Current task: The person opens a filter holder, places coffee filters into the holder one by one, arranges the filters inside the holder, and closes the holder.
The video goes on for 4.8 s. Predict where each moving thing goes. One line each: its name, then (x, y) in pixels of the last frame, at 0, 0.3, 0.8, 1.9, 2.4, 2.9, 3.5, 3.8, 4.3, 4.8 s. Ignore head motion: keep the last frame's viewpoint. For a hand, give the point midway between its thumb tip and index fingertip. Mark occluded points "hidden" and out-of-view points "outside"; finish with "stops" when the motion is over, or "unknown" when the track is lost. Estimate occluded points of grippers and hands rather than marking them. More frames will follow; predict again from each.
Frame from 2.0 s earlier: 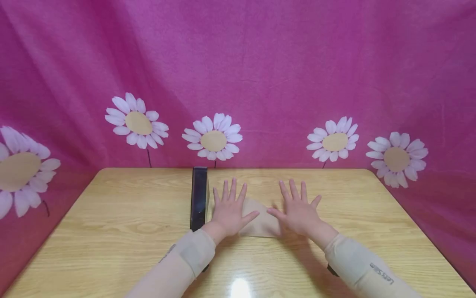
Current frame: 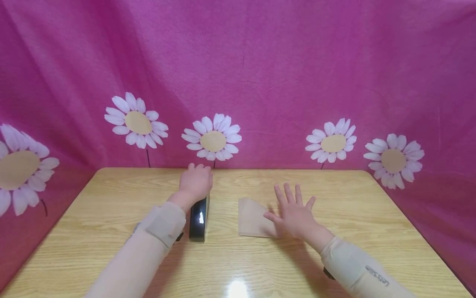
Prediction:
black filter holder with translucent lid: (199, 210) (200, 214) (206, 220) (215, 223) (214, 222) (216, 226) (213, 224) (212, 223) (207, 220) (203, 220)
left hand: (216, 174) (215, 178) (216, 185) (221, 194) (210, 208) (208, 212) (205, 212) (202, 213) (195, 211) (190, 211)
right hand: (272, 196) (268, 196) (248, 202) (222, 221) (224, 223) (211, 208) (214, 206) (218, 206) (222, 203) (232, 202)

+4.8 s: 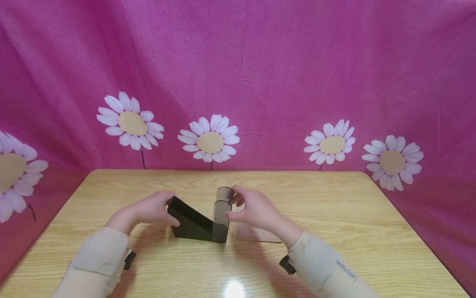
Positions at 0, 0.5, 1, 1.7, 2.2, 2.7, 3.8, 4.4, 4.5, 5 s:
brown paper coffee filter: (254, 232) (254, 232) (254, 232) (254, 232) (255, 226) (263, 224) (276, 199) (273, 177) (271, 174) (241, 169)
right hand: (230, 206) (239, 207) (251, 211) (263, 214) (265, 217) (272, 208) (285, 187) (286, 169) (284, 167) (261, 162)

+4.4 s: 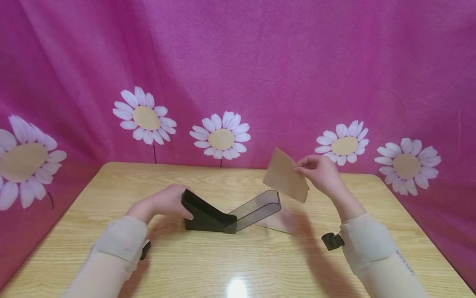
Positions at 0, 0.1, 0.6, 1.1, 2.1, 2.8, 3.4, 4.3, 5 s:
brown paper coffee filter: (286, 175) (284, 172) (255, 166) (232, 174) (210, 196) (205, 203) (204, 205) (211, 208) (211, 208)
right hand: (297, 169) (295, 166) (272, 160) (249, 165) (228, 185) (222, 192) (219, 197) (229, 180) (285, 190)

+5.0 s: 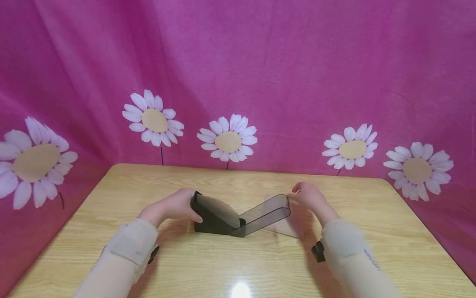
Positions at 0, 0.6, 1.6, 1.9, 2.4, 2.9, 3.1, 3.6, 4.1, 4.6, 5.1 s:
black filter holder with translucent lid: (219, 223) (220, 222) (222, 222) (224, 221) (224, 221) (226, 221) (230, 222) (236, 222) stops
brown paper coffee filter: (283, 219) (284, 219) (296, 196) (299, 190) (302, 176) (289, 167) (283, 166) (266, 175) (251, 186) (243, 194) (240, 199)
left hand: (206, 212) (206, 213) (209, 211) (210, 211) (211, 211) (213, 211) (216, 211) (222, 212) stops
right hand: (292, 193) (293, 212) unknown

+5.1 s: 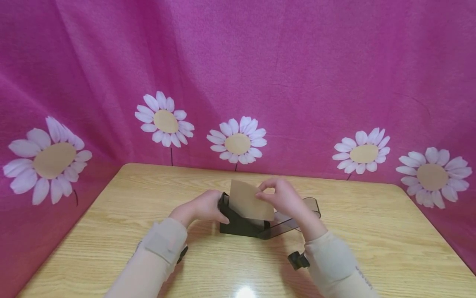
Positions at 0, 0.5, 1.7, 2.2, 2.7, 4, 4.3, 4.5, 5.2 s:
brown paper coffee filter: (250, 201) (247, 207) (243, 210) (250, 209) stops
brown paper coffee filter: (286, 218) (286, 218) (286, 218) (286, 218) (286, 218) (304, 211) (303, 200) (309, 192) (314, 173)
right hand: (259, 193) (255, 200) (251, 210) (289, 178) (306, 201) (310, 208) (317, 199) (320, 192) (324, 173)

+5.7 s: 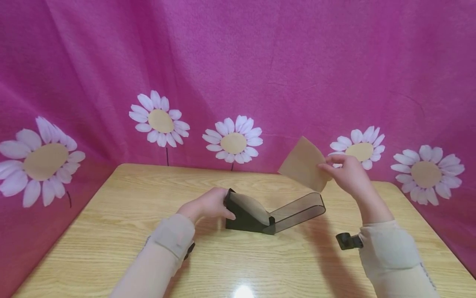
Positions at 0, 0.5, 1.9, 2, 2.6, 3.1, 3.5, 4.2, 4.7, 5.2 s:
brown paper coffee filter: (304, 166) (287, 169) (259, 190) (259, 191) (255, 198) (253, 201) (252, 204) (251, 206) stops
right hand: (319, 164) (303, 167) (273, 186) (272, 187) (267, 193) (265, 196) (263, 199) (259, 203) (259, 207) (278, 196)

